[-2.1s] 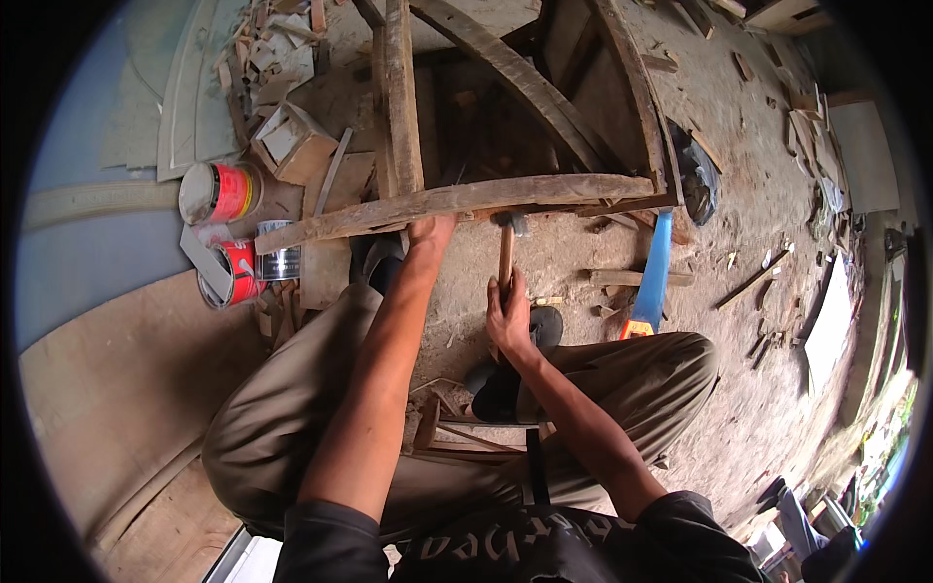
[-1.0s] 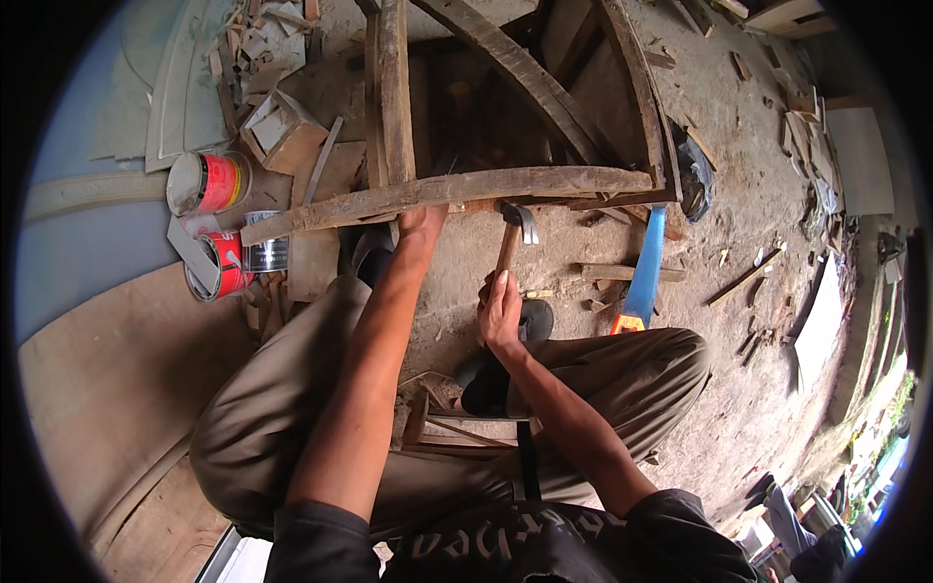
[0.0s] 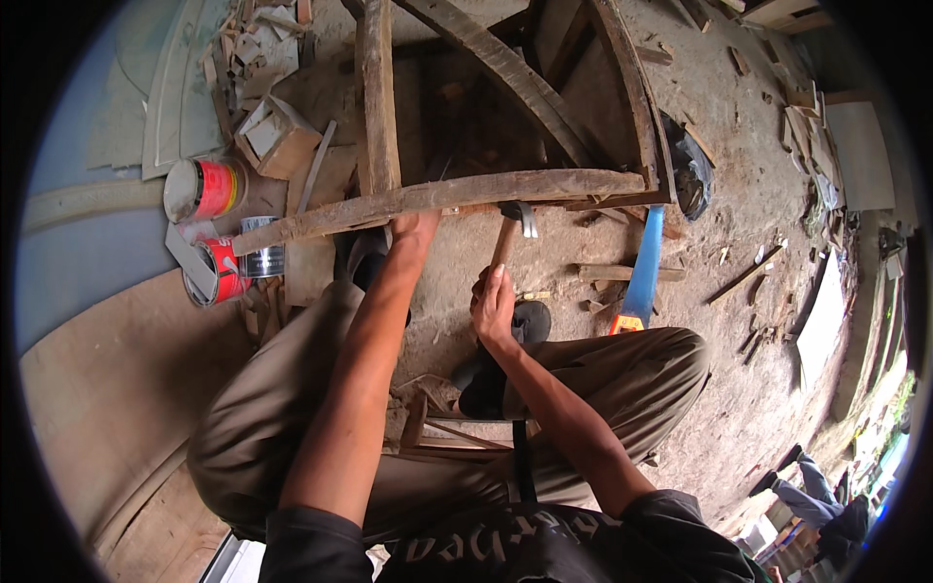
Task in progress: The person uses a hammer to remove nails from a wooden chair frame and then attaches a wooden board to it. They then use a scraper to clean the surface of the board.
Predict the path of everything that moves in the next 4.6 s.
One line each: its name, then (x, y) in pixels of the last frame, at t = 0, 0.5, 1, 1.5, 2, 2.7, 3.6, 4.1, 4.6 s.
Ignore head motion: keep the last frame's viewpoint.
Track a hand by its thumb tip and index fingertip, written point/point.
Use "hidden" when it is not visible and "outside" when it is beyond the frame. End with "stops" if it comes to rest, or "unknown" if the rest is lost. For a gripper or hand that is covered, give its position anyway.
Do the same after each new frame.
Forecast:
claw hammer with wooden handle: (503, 245) (503, 245) (490, 247) (491, 243) (482, 240) (500, 242) (524, 264) (536, 272) (536, 272)
wooden chair frame: (496, 105) (495, 104) (490, 106) (491, 102) (492, 98) (481, 92) (472, 72) (490, 67) (477, 67)
left hand: (429, 202)/(425, 195) (428, 205)/(424, 198) (425, 199)/(424, 192) (425, 197)/(422, 189) (429, 203)/(425, 196) (433, 220)/(423, 207) (492, 256)/(488, 245) (596, 116)/(571, 109) (585, 123)/(565, 123)
right hand: (500, 267)/(485, 283) (496, 266)/(480, 280) (483, 270)/(479, 281) (483, 264)/(483, 273) (480, 262)/(484, 272) (504, 260)/(502, 276) (546, 251)/(556, 247) (666, 204)/(667, 206) (641, 166)/(640, 165)

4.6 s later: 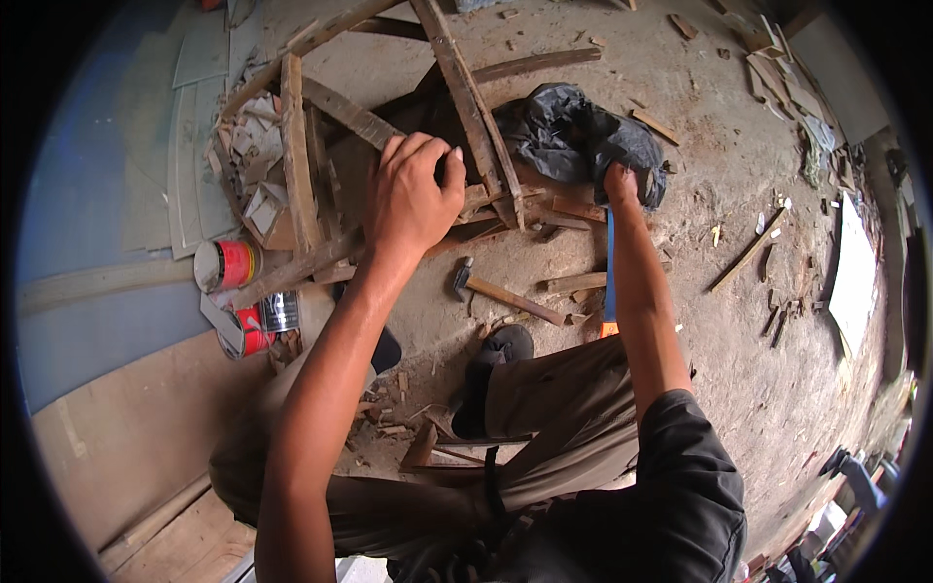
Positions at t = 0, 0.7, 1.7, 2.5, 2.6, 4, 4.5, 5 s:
left hand: (452, 153)/(442, 158) (459, 143)/(448, 147) (448, 335)/(446, 327) (390, 273)/(400, 266) (389, 270)/(399, 263) (388, 260)/(394, 252) (386, 256)/(394, 247) (391, 250)/(397, 241)
right hand: (609, 166)/(610, 165) (622, 212)/(624, 215) (457, 322)/(466, 319) (387, 251)/(396, 252) (387, 252)/(395, 253) (390, 252)/(398, 256) (388, 253)/(396, 253) (386, 252)/(394, 249)

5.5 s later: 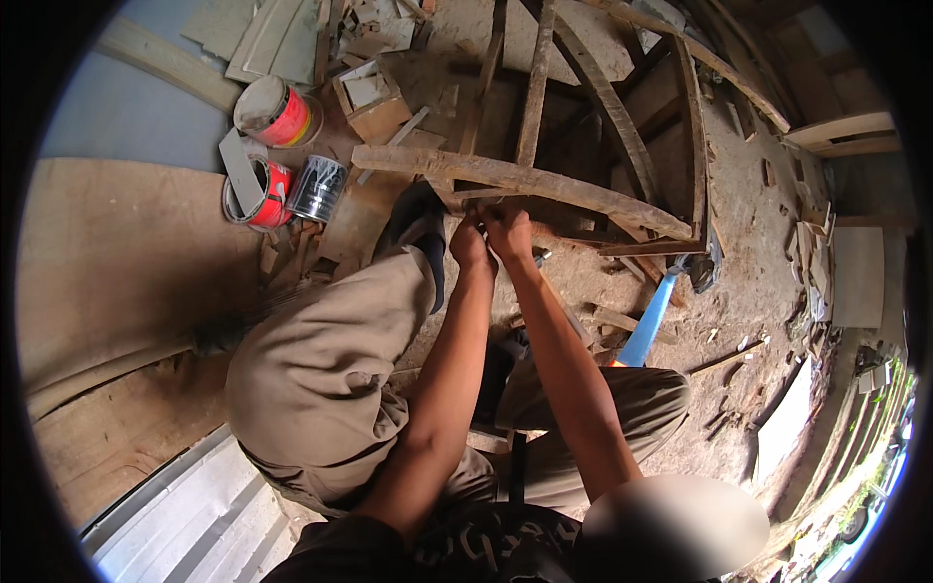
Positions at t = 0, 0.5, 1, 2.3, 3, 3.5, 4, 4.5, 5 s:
claw hammer with wooden handle: (544, 258) (544, 258) (544, 258) (544, 258) (544, 258) (544, 258) (548, 280) (548, 277) (512, 244)
right hand: (480, 206)/(484, 208) (477, 207)/(479, 208) (476, 207)/(480, 207) (483, 201)/(487, 198) (486, 206)/(489, 202) (482, 200)/(488, 193) (536, 276)/(548, 265) (546, 296)/(553, 293) (510, 264)/(505, 276)

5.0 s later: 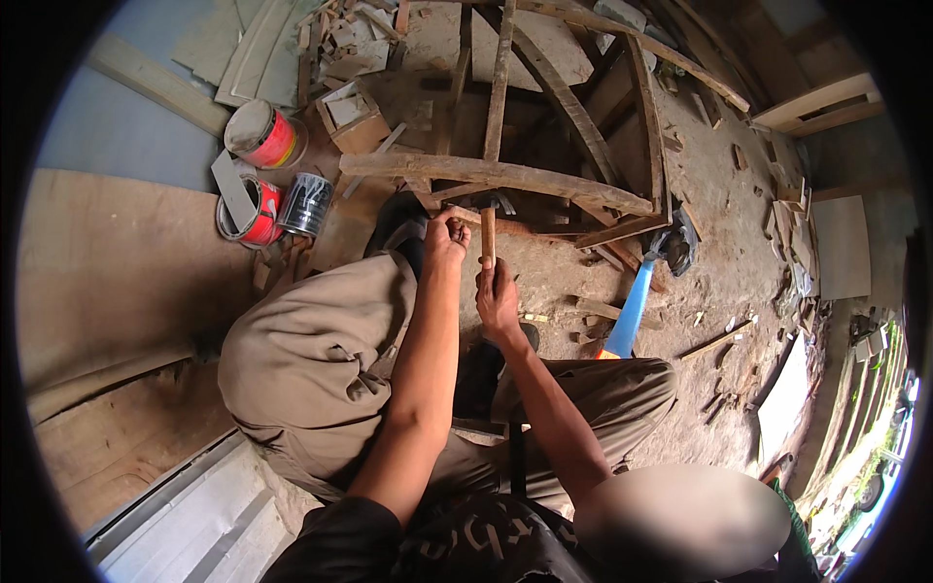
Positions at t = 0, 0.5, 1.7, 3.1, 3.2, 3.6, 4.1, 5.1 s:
claw hammer with wooden handle: (488, 240) (487, 242) (481, 247) (494, 249) (465, 256) (510, 249) (489, 263) (461, 263)
left hand: (452, 205)/(447, 214) (451, 207)/(448, 214) (398, 82)/(394, 94) (429, 115)/(413, 127) stops
right hand: (489, 261)/(485, 273) (484, 260)/(485, 268) (471, 262)/(470, 269) (469, 263)/(468, 260) (455, 272)/(456, 273) (481, 263)/(485, 252) (478, 279)/(466, 284) (455, 281)/(446, 283)

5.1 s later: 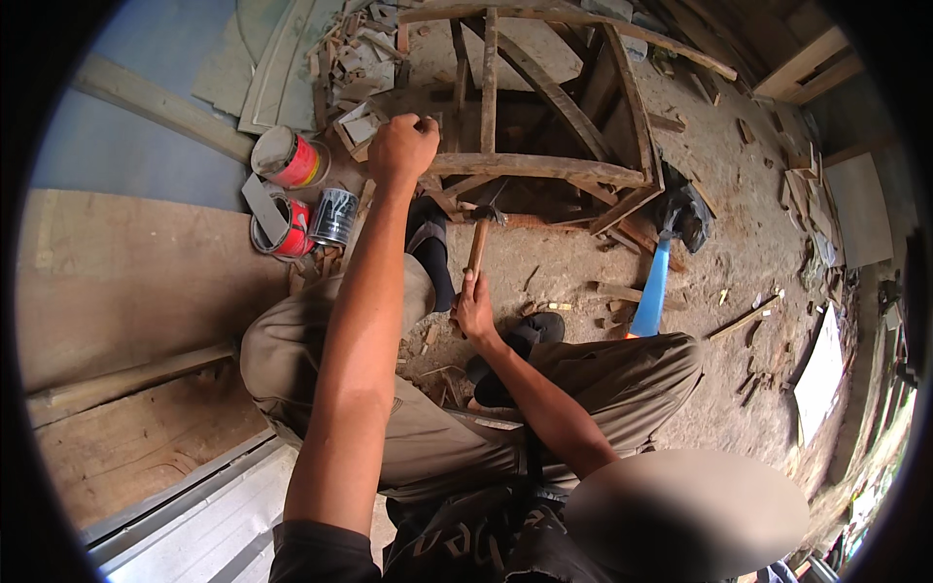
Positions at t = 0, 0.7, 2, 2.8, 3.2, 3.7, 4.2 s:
claw hammer with wooden handle: (477, 254) (485, 261) (475, 275) (506, 256) (473, 274) (474, 247) (513, 233)
right hand: (475, 272)/(468, 277) (477, 282)/(471, 290) (475, 294)/(464, 309) (501, 277)/(488, 292) (474, 292)/(471, 309) (473, 269)/(463, 289) (495, 258)/(481, 273)

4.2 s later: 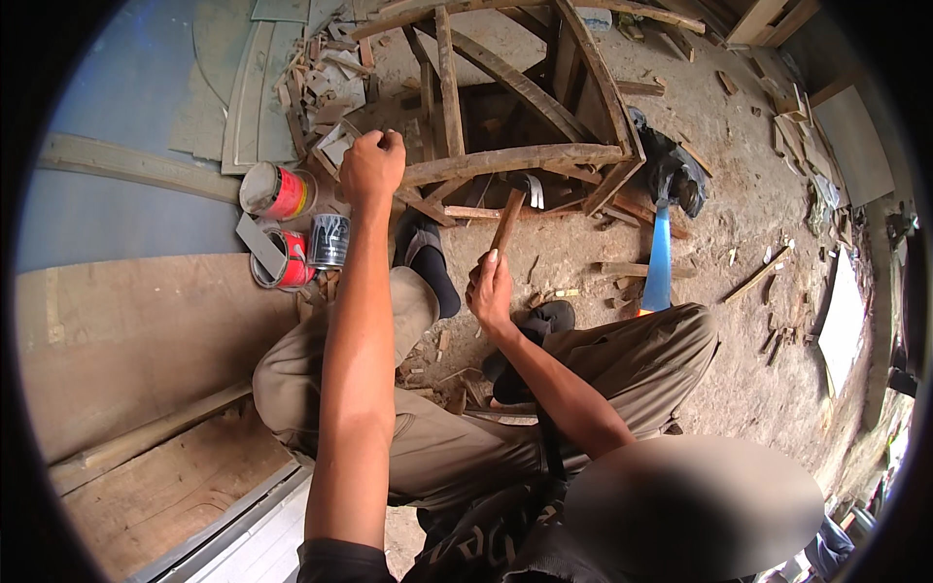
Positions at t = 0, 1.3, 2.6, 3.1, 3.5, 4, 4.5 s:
claw hammer with wooden handle: (506, 227) (485, 238) (517, 244) (516, 245) (518, 243) (520, 247) (520, 237)
right hand: (492, 256)/(480, 273) (475, 264)/(471, 282) (516, 262)/(515, 278) (518, 265)/(517, 278) (520, 260)/(515, 278) (521, 265)/(514, 282) (523, 258)/(515, 274)

